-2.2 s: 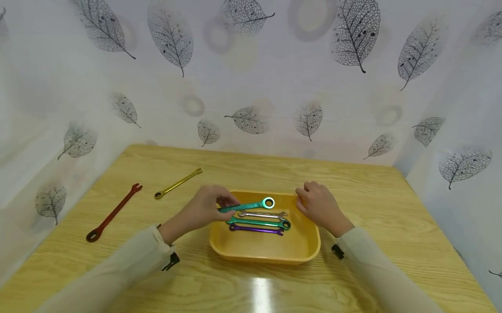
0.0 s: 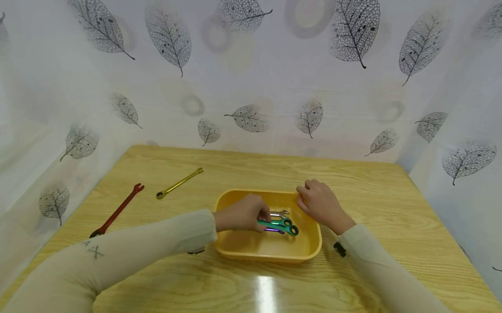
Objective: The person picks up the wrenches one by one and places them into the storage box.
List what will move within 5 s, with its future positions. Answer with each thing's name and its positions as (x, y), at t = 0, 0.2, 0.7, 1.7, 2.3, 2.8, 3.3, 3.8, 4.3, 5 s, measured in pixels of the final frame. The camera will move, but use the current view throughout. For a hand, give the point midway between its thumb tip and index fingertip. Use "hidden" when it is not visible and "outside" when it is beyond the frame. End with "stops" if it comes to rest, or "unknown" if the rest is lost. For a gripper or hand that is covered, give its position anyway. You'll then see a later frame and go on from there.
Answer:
teal ratchet wrench: (267, 225) (266, 226) (267, 226) (265, 229) (267, 232) stops
left hand: (266, 228) (266, 229) (267, 230) (265, 232) (264, 234) (266, 235) (266, 235) (265, 234) (266, 235) (277, 228)

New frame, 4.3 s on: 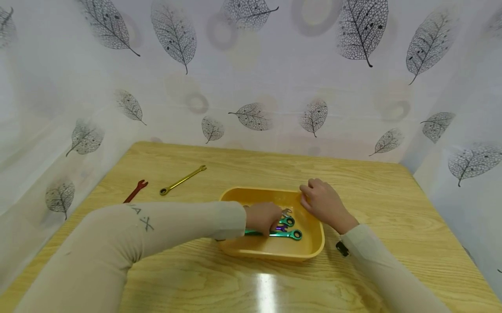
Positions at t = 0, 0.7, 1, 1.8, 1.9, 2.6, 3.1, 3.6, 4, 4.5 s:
left hand: (269, 233) (280, 227) (287, 221) (281, 199) (280, 195) (230, 148) (196, 142) (187, 148) (187, 154) (184, 159)

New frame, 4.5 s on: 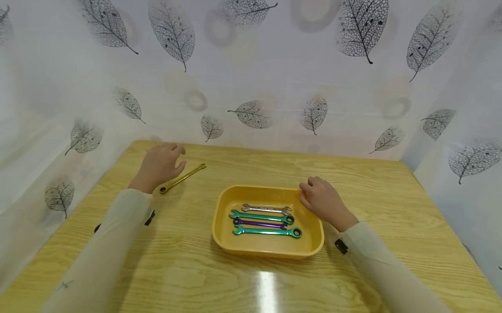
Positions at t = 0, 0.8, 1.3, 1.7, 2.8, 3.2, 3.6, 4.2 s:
left hand: (183, 158) (182, 167) (182, 171) (182, 173) (182, 177) (181, 179) stops

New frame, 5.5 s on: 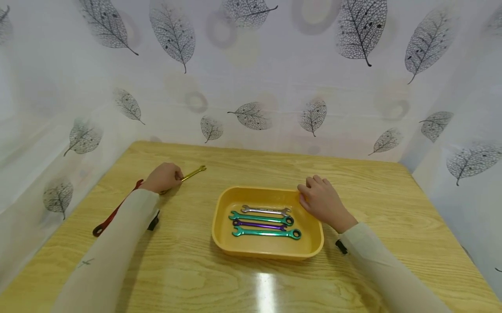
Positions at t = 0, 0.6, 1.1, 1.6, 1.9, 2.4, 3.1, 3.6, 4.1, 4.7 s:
gold ratchet wrench: (184, 179) (183, 180) (183, 180) (183, 180) (184, 181) (184, 181) (184, 181) (186, 181) (189, 175) (206, 170)
left hand: (180, 180) (181, 182) (181, 182) (181, 182) (181, 183) (181, 184) (182, 184) (183, 184) (184, 179) (199, 175)

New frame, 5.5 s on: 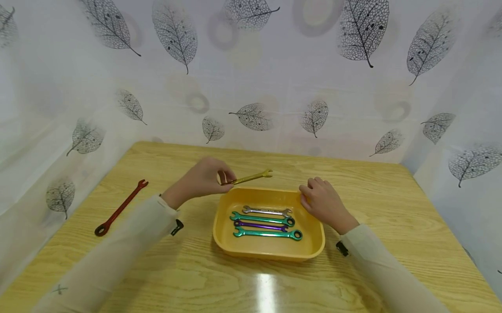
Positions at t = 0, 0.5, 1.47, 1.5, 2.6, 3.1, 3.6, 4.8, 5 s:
gold ratchet wrench: (245, 179) (268, 195) (278, 223) (278, 224) (280, 234) (277, 236) (276, 238) (275, 242) (274, 242)
left hand: (233, 185) (253, 199) (265, 223) (265, 224) (271, 233) (270, 235) (268, 237) stops

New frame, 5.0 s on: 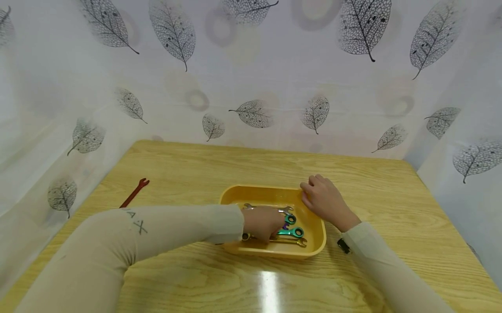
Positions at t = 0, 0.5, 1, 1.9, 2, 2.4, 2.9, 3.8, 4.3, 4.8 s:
left hand: (268, 237) (267, 237) (268, 237) (288, 230) (290, 229) (292, 214) (279, 196) (239, 157) (205, 148) (163, 143)

